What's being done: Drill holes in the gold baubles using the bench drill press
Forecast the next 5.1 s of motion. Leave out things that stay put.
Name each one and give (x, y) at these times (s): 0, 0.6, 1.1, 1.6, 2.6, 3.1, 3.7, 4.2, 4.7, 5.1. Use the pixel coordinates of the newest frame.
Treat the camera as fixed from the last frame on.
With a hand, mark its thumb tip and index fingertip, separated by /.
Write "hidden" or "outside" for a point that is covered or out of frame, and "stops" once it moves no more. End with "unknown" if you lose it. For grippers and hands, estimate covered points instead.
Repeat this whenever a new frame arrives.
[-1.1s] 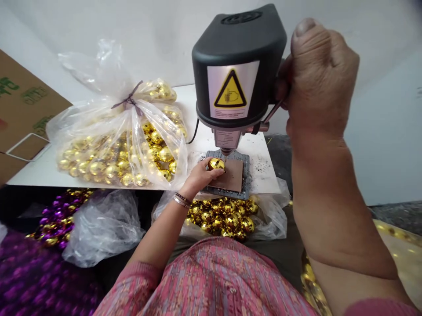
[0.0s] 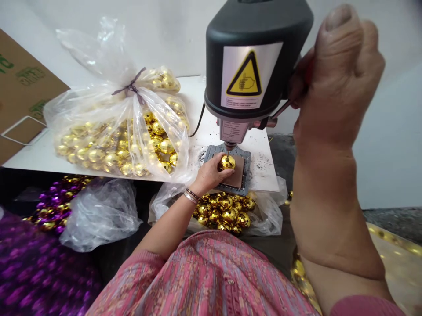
drill press feed lever with red grip: (295, 95) (281, 146) (275, 153) (290, 116) (288, 120) (287, 119) (295, 93) (293, 94) (294, 93) (289, 134)
gold bauble: hidden hidden hidden hidden hidden (165, 146) (206, 162) (220, 160) (226, 163) (227, 163)
left hand: (231, 170)/(228, 156) (231, 171)/(228, 155) (231, 171)/(229, 158) (229, 175)/(227, 163) (166, 156)/(174, 145) (172, 155)/(167, 142) (210, 169)/(209, 154) (225, 166)/(222, 154) (230, 172)/(227, 153) (231, 173)/(229, 154)
right hand: (336, 10)/(322, 60) (280, 145)/(272, 149) (272, 156)/(269, 156) (325, 69)/(306, 103) (324, 79)/(306, 107) (314, 91)/(297, 106) (319, 9)/(320, 54) (322, 5)/(327, 49) (317, 12)/(329, 54) (288, 130)/(281, 138)

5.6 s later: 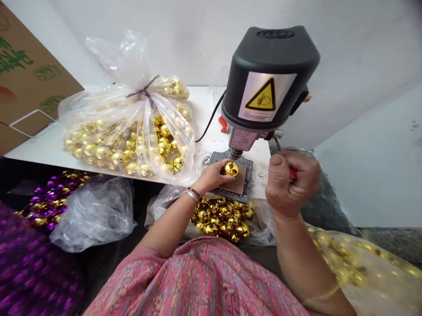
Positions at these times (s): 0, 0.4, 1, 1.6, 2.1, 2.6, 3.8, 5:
drill press feed lever with red grip: (285, 162) (283, 160) (293, 134) (295, 133) (293, 136) (299, 110) (295, 134) (279, 163)
gold bauble: (231, 169) (232, 169) (218, 191) hidden hidden hidden hidden hidden
gold bauble: hidden hidden hidden (181, 161) (180, 170) (212, 170) (230, 170) (231, 169)
left hand: (234, 179)/(234, 164) (234, 179)/(234, 166) (219, 204)/(221, 185) (179, 165)/(180, 160) (179, 177)/(182, 156) (217, 173)/(215, 161) (233, 180)/(232, 162) (234, 179)/(233, 166)
right hand: (272, 160)/(277, 164) (276, 159)/(278, 163) (327, 94)/(313, 121) (324, 101)/(306, 124) (323, 105)/(306, 127) (323, 40)/(317, 78) (318, 120)/(300, 132) (272, 163)/(274, 169)

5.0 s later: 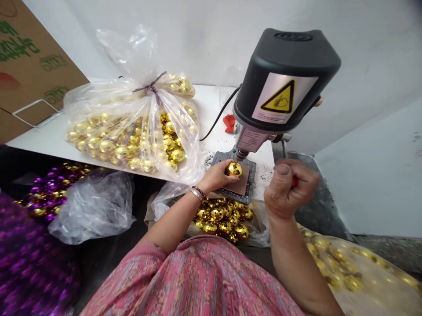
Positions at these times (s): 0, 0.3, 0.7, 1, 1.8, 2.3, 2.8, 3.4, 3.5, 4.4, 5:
drill press feed lever with red grip: (288, 165) (309, 128) (308, 132) (307, 130) (313, 116) (309, 114) (310, 116) (310, 119) (312, 123) (293, 164) (309, 139)
gold bauble: hidden hidden hidden hidden (204, 163) (225, 167) (233, 170) stops
left hand: (237, 179)/(236, 167) (233, 183)/(234, 167) (217, 201)/(217, 179) (171, 153)/(176, 147) (205, 167)/(208, 161) (230, 172)/(226, 165) (233, 179)/(234, 163) (234, 179)/(234, 164) (234, 179)/(234, 164) (234, 180)/(234, 163) (234, 181)/(233, 168)
right hand: (280, 165)/(281, 172) (347, 87)/(324, 117) (352, 80)/(331, 116) (356, 85)/(329, 116) (341, 55)/(330, 91) (342, 48)/(332, 86) (352, 36)/(338, 85) (346, 56)/(339, 94) (353, 65)/(341, 103) (275, 162)/(282, 166) (310, 129)/(303, 139)

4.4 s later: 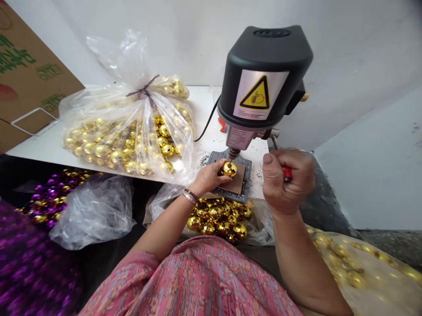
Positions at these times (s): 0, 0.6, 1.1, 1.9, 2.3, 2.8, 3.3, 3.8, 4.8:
drill press feed lever with red grip: (281, 161) (293, 135) (287, 137) (286, 139) (295, 118) (296, 112) (292, 113) (293, 113) (286, 156)
gold bauble: (229, 169) (228, 171) (205, 205) hidden hidden hidden hidden hidden hidden
gold bauble: hidden hidden hidden (168, 169) (182, 171) (205, 172) (219, 167) (228, 170) (229, 170)
left hand: (229, 179)/(230, 162) (230, 180)/(228, 167) (208, 206)/(208, 187) (166, 172)/(170, 163) (179, 172)/(186, 157) (208, 175)/(205, 164) (226, 173)/(223, 167) (228, 179)/(229, 162) (230, 178)/(230, 168)
right hand: (264, 160)/(270, 163) (291, 125)/(289, 135) (306, 108)/(304, 124) (302, 121)/(295, 132) (319, 68)/(310, 105) (319, 52)/(311, 84) (320, 46)/(317, 81) (319, 47)/(318, 82) (269, 151)/(276, 158)

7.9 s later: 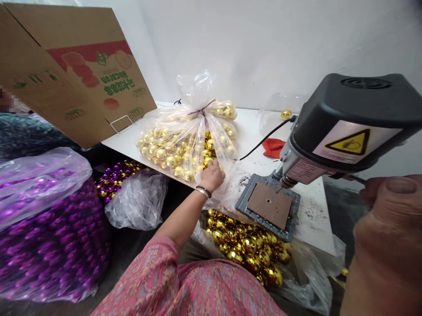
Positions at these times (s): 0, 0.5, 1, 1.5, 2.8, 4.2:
drill press feed lever with red grip: hidden (375, 189) (374, 188) (394, 157) (401, 167) (362, 205)
gold bauble: hidden (216, 172) (215, 167) (248, 184) (272, 196) (274, 196)
left hand: (222, 173)/(218, 165) (218, 171)/(220, 171) (224, 169)/(216, 156) (249, 181)/(249, 179) (277, 208)/(276, 188) (276, 207)/(278, 194)

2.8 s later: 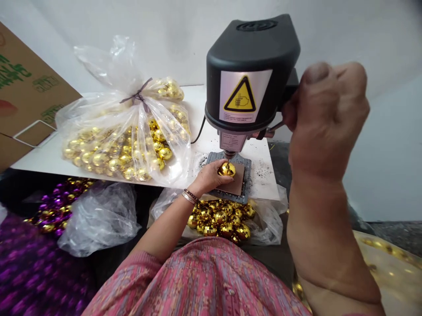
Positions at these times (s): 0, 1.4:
drill press feed lever with red grip: (289, 118) (274, 160)
right hand: (318, 61)/(309, 98) (261, 167)/(263, 167)

